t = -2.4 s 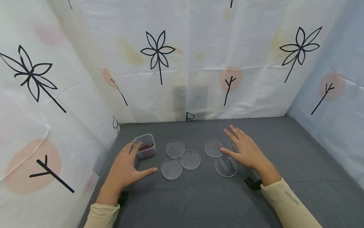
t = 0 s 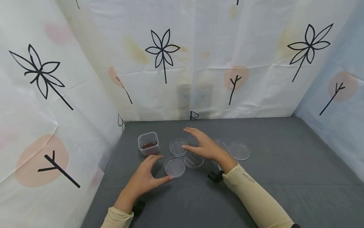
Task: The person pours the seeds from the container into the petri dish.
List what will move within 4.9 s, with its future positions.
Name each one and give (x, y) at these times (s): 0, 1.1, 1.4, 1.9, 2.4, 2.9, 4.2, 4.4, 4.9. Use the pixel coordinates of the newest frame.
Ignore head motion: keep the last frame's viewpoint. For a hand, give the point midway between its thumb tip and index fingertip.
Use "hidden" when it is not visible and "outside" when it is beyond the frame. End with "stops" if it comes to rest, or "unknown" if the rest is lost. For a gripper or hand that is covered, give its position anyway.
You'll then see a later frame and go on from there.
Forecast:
clear plastic seed container: (148, 144) (148, 144) (148, 144) (148, 144) (148, 144) (148, 143) (154, 137) (160, 134) (174, 130)
right hand: (182, 139) (165, 139) (162, 139) (158, 138) (153, 139) (151, 140) (157, 134) (163, 132) (177, 128)

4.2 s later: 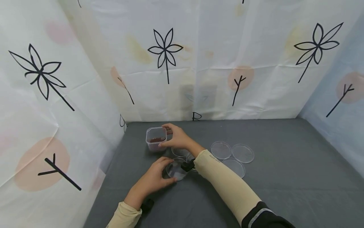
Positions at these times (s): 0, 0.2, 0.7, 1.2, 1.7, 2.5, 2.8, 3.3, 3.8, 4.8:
clear plastic seed container: (156, 139) (162, 136) (177, 131) (191, 133) (197, 137) (190, 147) (188, 149) (185, 152) (183, 154) (181, 156)
right hand: (159, 136) (165, 133) (180, 129) (194, 131) (200, 137) (192, 148) (190, 150) (187, 153) (185, 155) (182, 157)

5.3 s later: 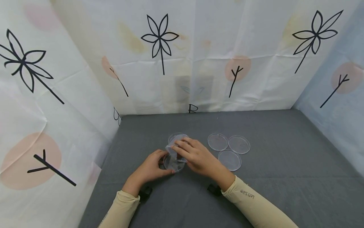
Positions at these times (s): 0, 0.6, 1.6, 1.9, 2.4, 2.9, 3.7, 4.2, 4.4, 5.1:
clear plastic seed container: (178, 149) (177, 150) (178, 150) (178, 149) (183, 145) (191, 136) (197, 129) (199, 127) stops
left hand: (172, 164) (172, 165) (173, 163) (172, 163) (171, 162) (172, 162) (168, 145) (168, 142) (169, 141) (172, 139)
right hand: (178, 151) (176, 153) (176, 153) (179, 151) (183, 145) (192, 136) (199, 129) (201, 127) stops

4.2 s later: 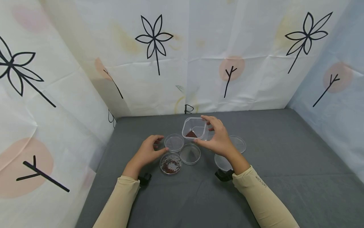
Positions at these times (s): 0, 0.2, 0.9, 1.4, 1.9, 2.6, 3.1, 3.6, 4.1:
left hand: (164, 144) (165, 143) (168, 141) stops
right hand: (197, 129) (197, 128) (198, 128) (199, 127) (198, 128) (198, 129) (198, 128) (191, 125) (189, 127)

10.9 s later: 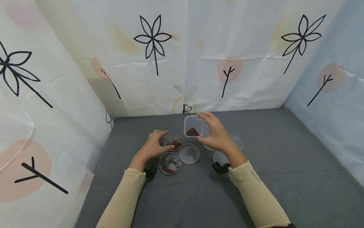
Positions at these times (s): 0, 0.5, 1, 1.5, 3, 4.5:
clear plastic seed container: (196, 126) (202, 132) (203, 133) (204, 133) (206, 131) (205, 135)
left hand: (170, 140) (176, 142) (181, 147) (188, 148) (189, 152) (188, 153)
right hand: (195, 126) (202, 132) (203, 133) (205, 133) (207, 131) (205, 134)

